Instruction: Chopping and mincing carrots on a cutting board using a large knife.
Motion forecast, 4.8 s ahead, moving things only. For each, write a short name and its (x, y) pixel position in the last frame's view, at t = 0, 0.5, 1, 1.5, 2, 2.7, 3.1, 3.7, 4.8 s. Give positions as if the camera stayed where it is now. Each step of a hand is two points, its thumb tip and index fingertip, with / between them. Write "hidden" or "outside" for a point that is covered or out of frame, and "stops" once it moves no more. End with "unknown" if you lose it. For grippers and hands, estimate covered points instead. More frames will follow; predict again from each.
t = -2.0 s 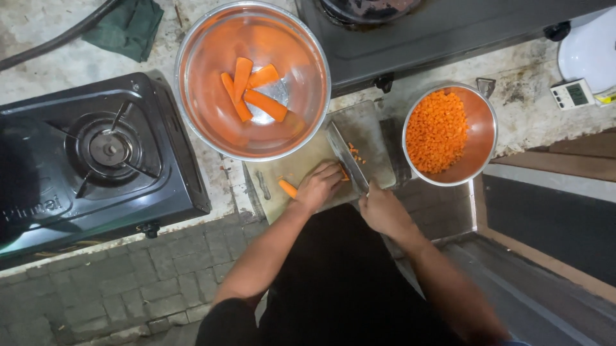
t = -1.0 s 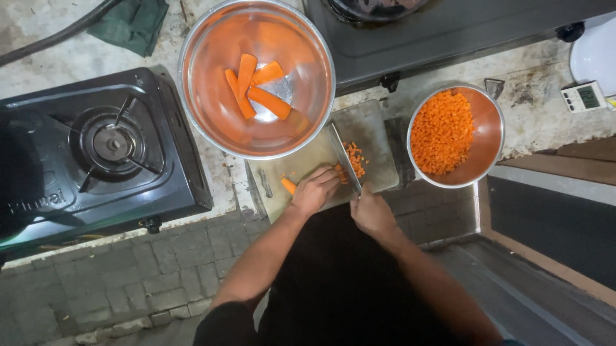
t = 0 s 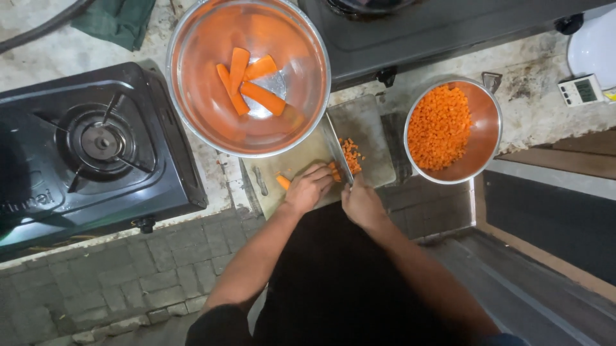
bunch of carrot strips: (333, 172) (334, 174) (334, 175) (332, 176) (331, 177) (330, 178) (328, 179) stops
right hand: (348, 187)/(354, 186) (355, 197)/(361, 194) (347, 183)/(353, 180) (355, 198)/(358, 192) (345, 184)/(351, 177) (341, 184)/(347, 179) (347, 195)/(352, 185) (338, 190)/(344, 182) (339, 190)/(346, 179)

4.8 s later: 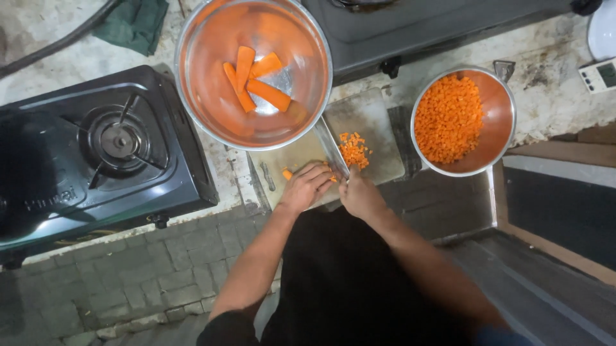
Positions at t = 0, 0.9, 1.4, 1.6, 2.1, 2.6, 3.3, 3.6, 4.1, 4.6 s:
large steel cleaver: (334, 149) (329, 149) (331, 159) (328, 158) (332, 153) (333, 162) (331, 156) (344, 151) (385, 141) (388, 140)
left hand: (335, 179)/(334, 176) (331, 180)/(330, 179) (329, 175)/(330, 178) (329, 175)/(330, 178) (317, 171)/(318, 168) (328, 172)/(325, 175) (327, 170)/(325, 175) (332, 183)/(324, 158) (349, 172)/(328, 130) (376, 167)/(333, 136)
right hand: (345, 184)/(352, 173) (340, 181)/(348, 174) (347, 198)/(352, 183) (341, 192)/(347, 182) (347, 182)/(351, 174) (350, 197)/(356, 188) (343, 185)/(350, 181) (359, 186)/(368, 181) (397, 173)/(395, 182) (397, 168)/(392, 178)

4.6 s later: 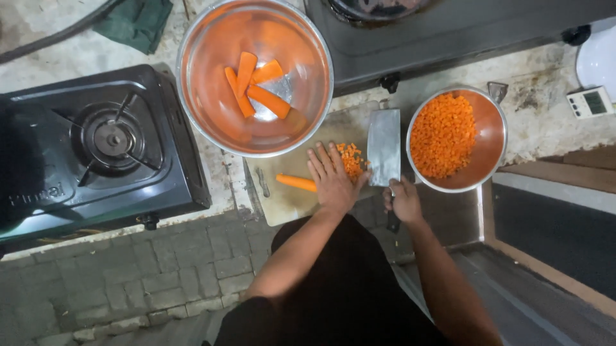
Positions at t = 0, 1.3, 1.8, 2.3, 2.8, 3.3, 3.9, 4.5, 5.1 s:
large steel cleaver: (385, 152) (400, 168) (465, 213) (515, 188) (498, 152) (544, 195) (434, 202) (395, 189) (369, 188)
small pile of diced carrot: (350, 161) (397, 160) (477, 134) hidden hidden hidden hidden hidden hidden
left hand: (372, 178)/(331, 145) (406, 162)/(398, 140) (501, 129)/(493, 123) (495, 108)/(478, 122) (528, 208)/(549, 187) (494, 168)/(489, 131) (384, 167)/(388, 146) (353, 181)/(352, 162) (367, 163)/(354, 144)
right hand: (393, 180)/(387, 190) (397, 197)/(375, 209) (467, 246)/(443, 260) (508, 245)/(507, 237) (518, 215)/(533, 212) (575, 245)/(592, 244) (455, 250)/(451, 238) (415, 223)/(408, 217) (378, 218)/(371, 210)

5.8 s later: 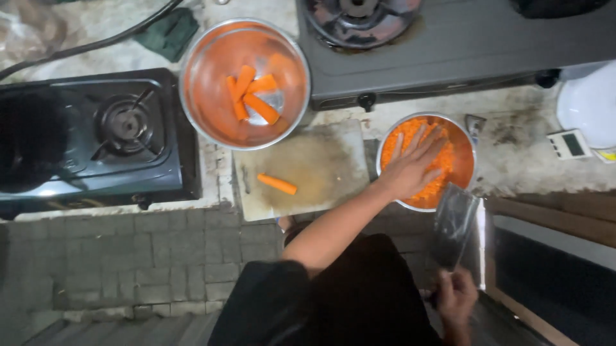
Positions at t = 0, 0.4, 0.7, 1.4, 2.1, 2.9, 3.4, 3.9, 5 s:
large steel cleaver: (454, 229) (378, 185) (334, 185) (324, 190) (315, 174) (315, 184) (316, 178) (321, 188) (355, 179)
long peeled carrot piece: (277, 184) (279, 185) (316, 192) (318, 190) (319, 193) (318, 191) (319, 190) (317, 190) (322, 190)
left hand: (441, 170)/(445, 139) (268, 186)/(271, 177) (308, 195)/(313, 188) (316, 192)/(315, 185) (316, 194)/(314, 188) (314, 189)/(311, 186) (318, 199)/(315, 197) (313, 192)/(311, 190) (317, 194)/(321, 180)
right hand: (445, 274)/(443, 276) (387, 230)/(390, 232) (346, 216)/(355, 213) (342, 225)/(350, 221) (332, 204)/(340, 200) (332, 214)/(340, 214) (334, 209)/(341, 205) (338, 218)/(345, 217) (366, 211)/(373, 210)

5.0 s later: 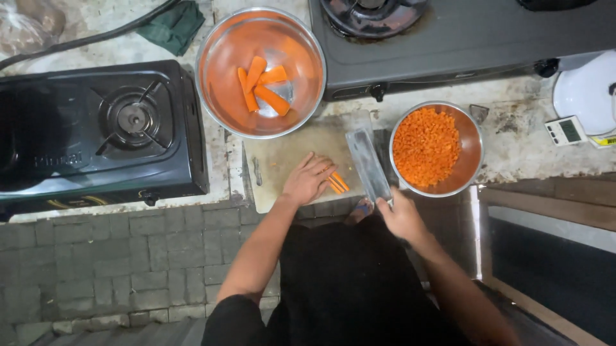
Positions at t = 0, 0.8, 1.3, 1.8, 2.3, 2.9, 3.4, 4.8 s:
large steel cleaver: (369, 167) (355, 175) (339, 159) (330, 148) (337, 158) (337, 160) (330, 150) (325, 152)
left hand: (331, 183)/(335, 169) (332, 181)/(329, 173) (333, 179)/(335, 176) (333, 178)/(336, 176) (335, 177)/(337, 175) (332, 179)/(336, 175) (331, 183)/(335, 178) (321, 181)/(323, 180)
right hand: (381, 197)/(387, 197) (366, 211)/(373, 210) (352, 190)/(360, 191) (342, 177)/(349, 178) (353, 189)/(357, 192) (352, 190)/(357, 191) (344, 179)/(350, 178) (335, 181)/(342, 181)

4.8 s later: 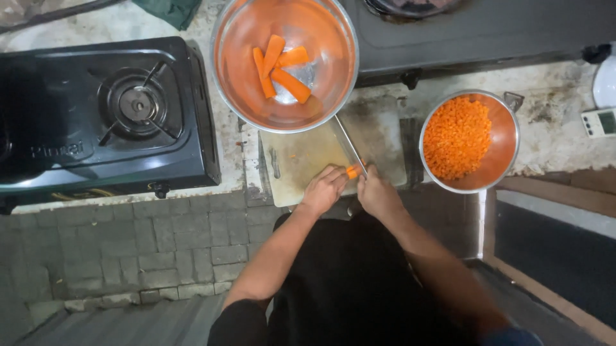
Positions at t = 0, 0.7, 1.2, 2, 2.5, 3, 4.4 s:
large steel cleaver: (350, 145) (352, 155) (352, 152) (351, 152) (346, 146) (351, 160) (354, 164)
right hand: (361, 178)/(368, 177) (366, 189)/(370, 193) (369, 188)/(375, 187) (364, 190)/(371, 188) (356, 179)/(364, 169) (365, 191)/(370, 194) (372, 194)/(377, 198)

